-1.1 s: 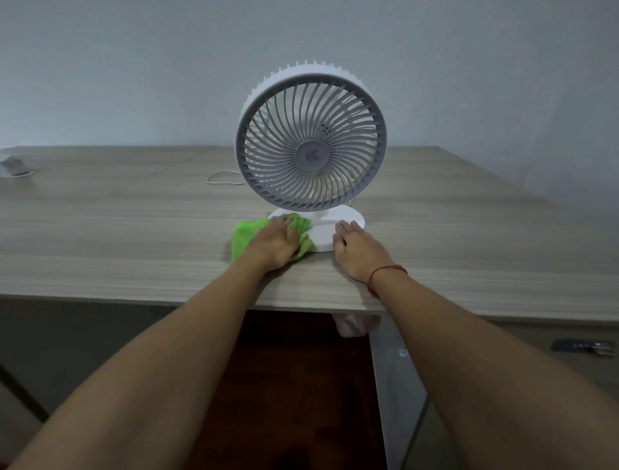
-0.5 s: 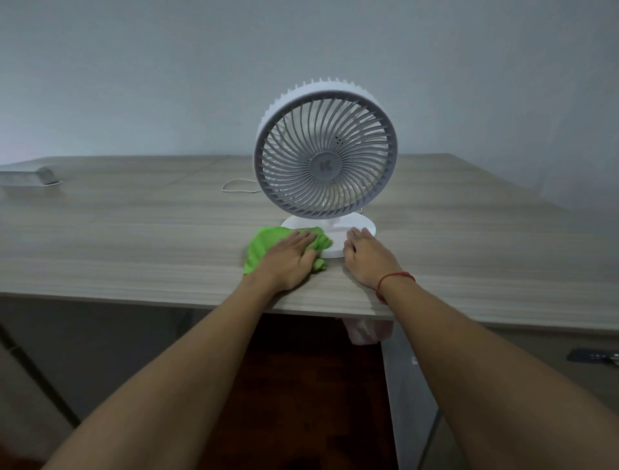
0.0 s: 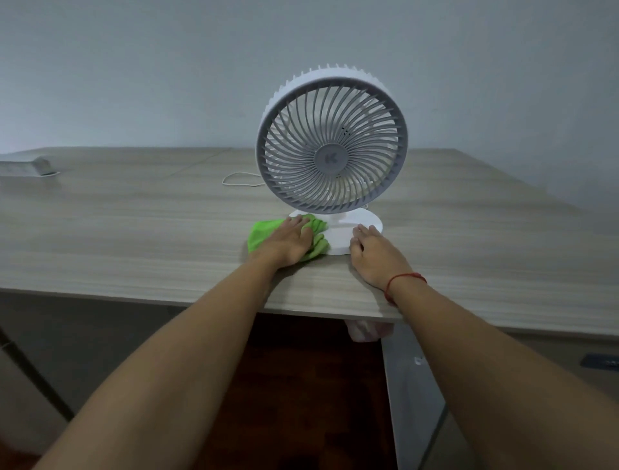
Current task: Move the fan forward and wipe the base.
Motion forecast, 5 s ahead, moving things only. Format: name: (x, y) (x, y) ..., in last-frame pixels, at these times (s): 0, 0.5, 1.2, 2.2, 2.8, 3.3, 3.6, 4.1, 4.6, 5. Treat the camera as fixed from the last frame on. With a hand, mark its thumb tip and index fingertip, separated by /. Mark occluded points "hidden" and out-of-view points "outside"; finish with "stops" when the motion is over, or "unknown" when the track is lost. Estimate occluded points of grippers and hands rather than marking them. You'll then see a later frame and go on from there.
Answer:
green cleaning cloth: (286, 238) (288, 233) (290, 234) (307, 242) (326, 243) (338, 242) (334, 244) (344, 240) (378, 234) (364, 240)
left hand: (306, 226)/(304, 219) (312, 221)/(315, 217) (312, 218)/(311, 210) (339, 235)/(336, 225) (297, 232)/(281, 238) (315, 227)/(304, 230) (293, 226)/(290, 233) (297, 227)/(298, 229) (297, 228)/(295, 222) (302, 229)/(294, 216)
right hand: (355, 240)/(355, 230) (354, 241)/(353, 233) (355, 240)/(354, 231) (371, 242)/(367, 230) (336, 227)/(353, 243) (365, 227)/(375, 232) (348, 227)/(369, 216) (310, 241)/(311, 226) (352, 226)/(353, 231) (344, 237)/(340, 225)

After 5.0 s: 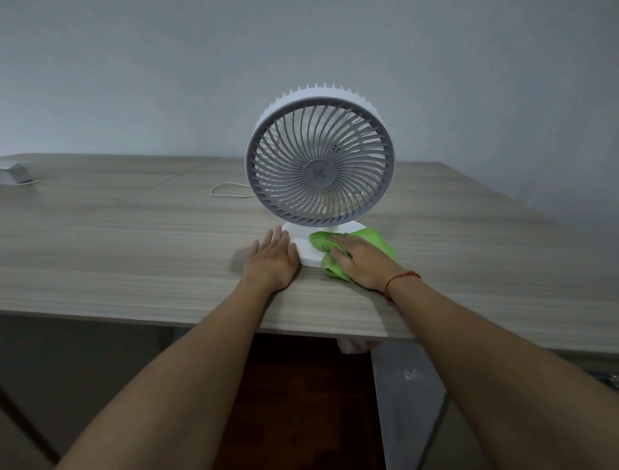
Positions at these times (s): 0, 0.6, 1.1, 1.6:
green cleaning cloth: (354, 254) (354, 253) (346, 263) (320, 259)
left hand: (292, 243)/(284, 230) (293, 243)/(286, 232) (320, 237)/(292, 254) (295, 246)/(289, 246)
right hand: (333, 252)/(329, 238) (323, 249)/(320, 240) (367, 244)/(389, 252) (322, 258)/(331, 256)

